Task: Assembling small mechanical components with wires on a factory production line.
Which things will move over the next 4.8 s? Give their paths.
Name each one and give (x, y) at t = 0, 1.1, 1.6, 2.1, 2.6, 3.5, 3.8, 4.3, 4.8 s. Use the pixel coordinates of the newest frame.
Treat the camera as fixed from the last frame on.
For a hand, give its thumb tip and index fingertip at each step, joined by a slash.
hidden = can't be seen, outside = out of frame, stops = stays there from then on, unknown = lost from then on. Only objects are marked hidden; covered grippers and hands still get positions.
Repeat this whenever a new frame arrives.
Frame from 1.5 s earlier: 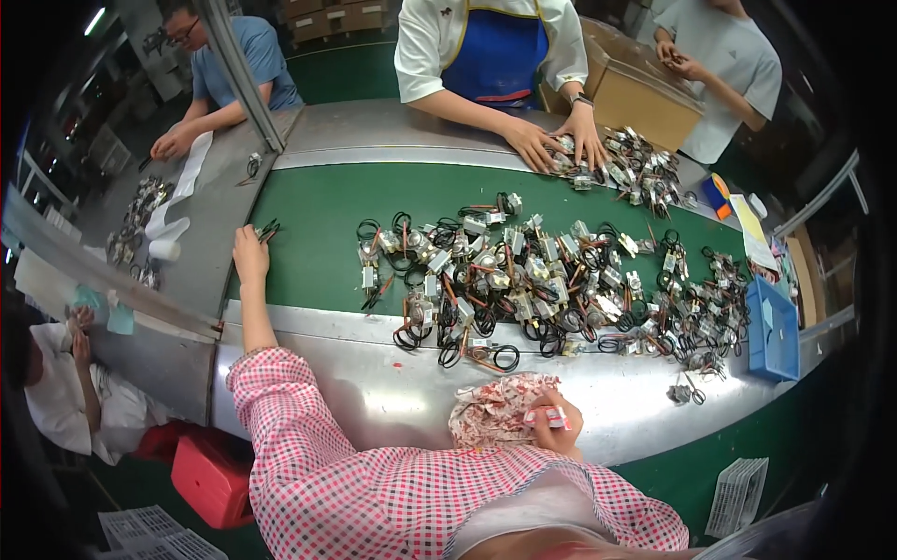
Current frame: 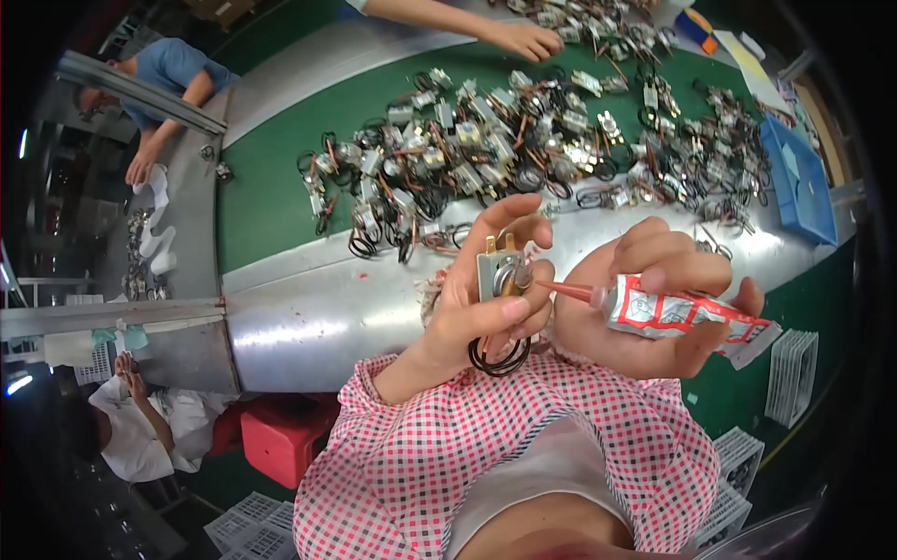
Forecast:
red and white glue tube: (670, 314) (641, 272) (639, 266) (638, 270) (562, 268) (507, 253) (521, 246) (534, 241) (537, 259)
metal thermostat with coiled black wire: (502, 284) (503, 290) (503, 288) (497, 286) (284, 261) hidden hidden hidden hidden
metal thermostat with coiled black wire: (223, 171) (223, 171) (223, 171) (223, 171) (223, 171) (223, 171) (223, 171) (223, 171) (242, 174)
red-stained rag: (432, 294) (432, 294) (432, 294) (432, 294) (432, 294) (482, 309) (479, 310) (439, 317) (439, 317)
left hand: (521, 300)/(527, 194) (498, 307)/(519, 192) (494, 306)/(519, 190) (486, 300)/(516, 189) (265, 267)/(261, 251) (476, 308)/(467, 292) (478, 308)/(474, 292) (292, 217)/(293, 207) (231, 164)/(225, 171)
right hand: (729, 348)/(752, 261) (699, 272)/(691, 195) (687, 256)/(683, 186) (689, 269)/(688, 194) (551, 253)/(561, 226) (499, 245)/(495, 250) (515, 234)/(507, 245) (532, 225)/(520, 238) (533, 246)/(529, 255)

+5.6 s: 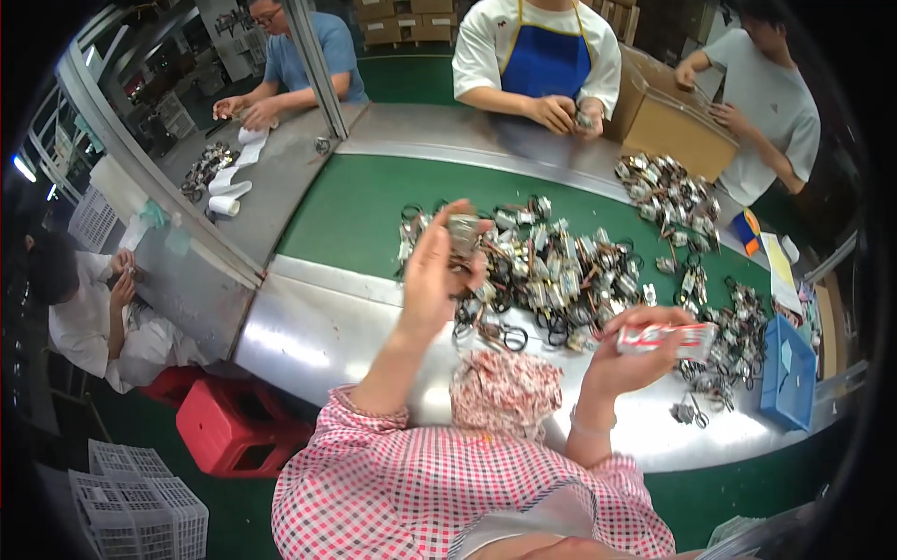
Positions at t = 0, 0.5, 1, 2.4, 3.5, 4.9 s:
red and white glue tube: (662, 340) (698, 396) (689, 382) (683, 374) hidden (663, 382)
metal thermostat with coiled black wire: (461, 238) (590, 342) (588, 338) (584, 326) hidden hidden
metal thermostat with coiled black wire: (322, 144) (322, 144) (322, 144) (322, 144) (323, 139) (518, 363)
left hand: (439, 228)/(462, 204) (579, 337)/(596, 298) (577, 336)/(596, 301) (579, 327)/(590, 294) (340, 145)/(338, 144) (509, 342)/(529, 349)
right hand: (689, 329)/(670, 310) (726, 431)/(738, 372) (721, 401)/(716, 348) (716, 390)/(715, 340) (506, 269)/(504, 269) (644, 355)/(644, 366)

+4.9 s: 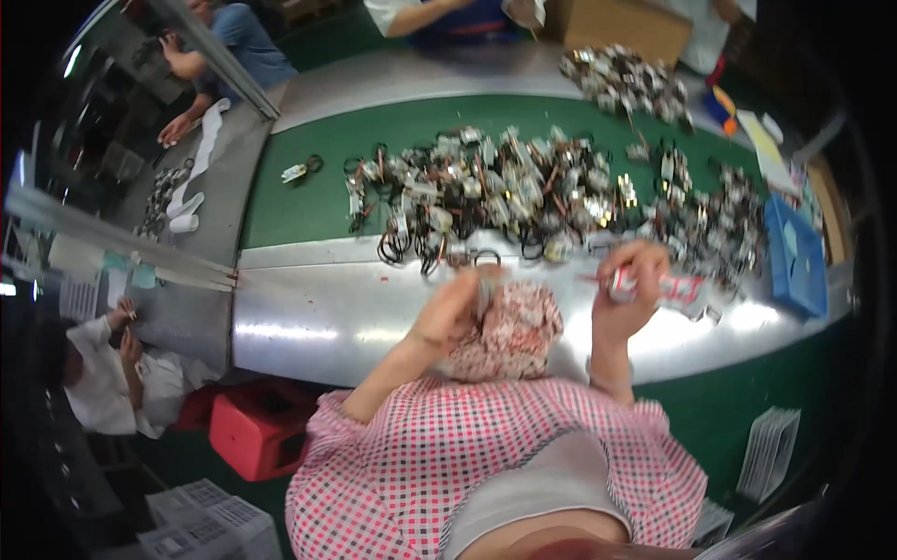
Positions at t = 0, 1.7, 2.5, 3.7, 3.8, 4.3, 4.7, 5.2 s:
red and white glue tube: (650, 287) (607, 320) (548, 342) (565, 331) (575, 293) (605, 248) (629, 244) (622, 239)
metal thermostat with coiled black wire: (484, 294) (479, 231) hidden hidden hidden hidden hidden hidden
metal thermostat with coiled black wire: (299, 171) (299, 171) (299, 171) (288, 197) (302, 215) (488, 266) (520, 267) (520, 267)
left hand: (471, 273)/(498, 276) (463, 218)/(486, 209) (294, 155)/(250, 136) (276, 177)/(287, 176) (270, 188)/(301, 194) (453, 192)/(505, 249) (498, 189)/(545, 250) (498, 191)/(543, 248)
right hand: (620, 259)/(625, 272) (593, 288)/(589, 288) (520, 330)/(526, 326) (545, 315)/(547, 331) (557, 270)/(558, 286) (628, 222)/(600, 228) (642, 220)/(611, 233) (637, 227)/(596, 234)

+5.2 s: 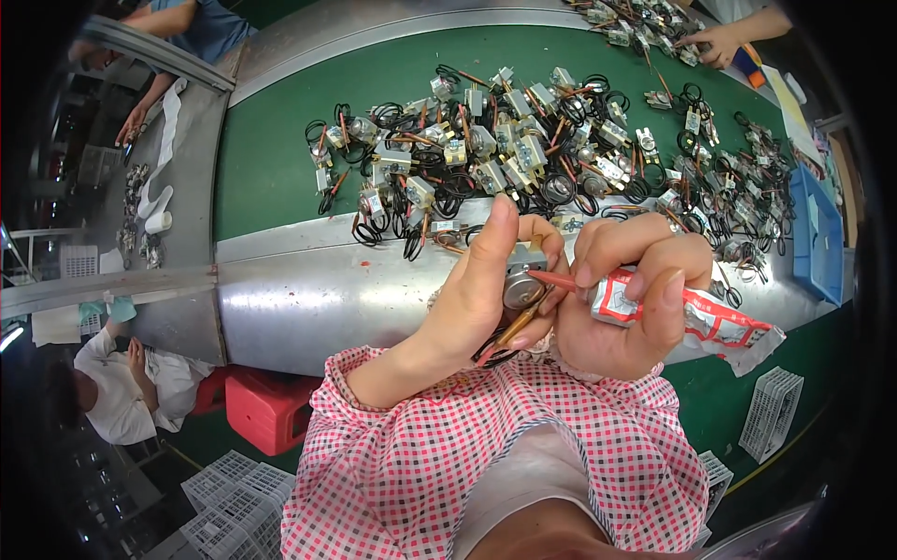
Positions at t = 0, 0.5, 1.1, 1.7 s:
red and white glue tube: (670, 308) (674, 311) (527, 297) (551, 266)
metal thermostat with coiled black wire: (521, 283) (508, 244) (470, 272) (449, 288)
red-stained rag: (512, 311) (512, 311) (489, 302) (519, 299)
left hand: (489, 190)/(553, 263) (477, 171)/(531, 215) (447, 316)/(439, 305) (509, 323)/(491, 317)
right hand: (697, 304)/(633, 282) (687, 286)/(649, 276) (497, 298)/(501, 298) (529, 263)/(523, 275)

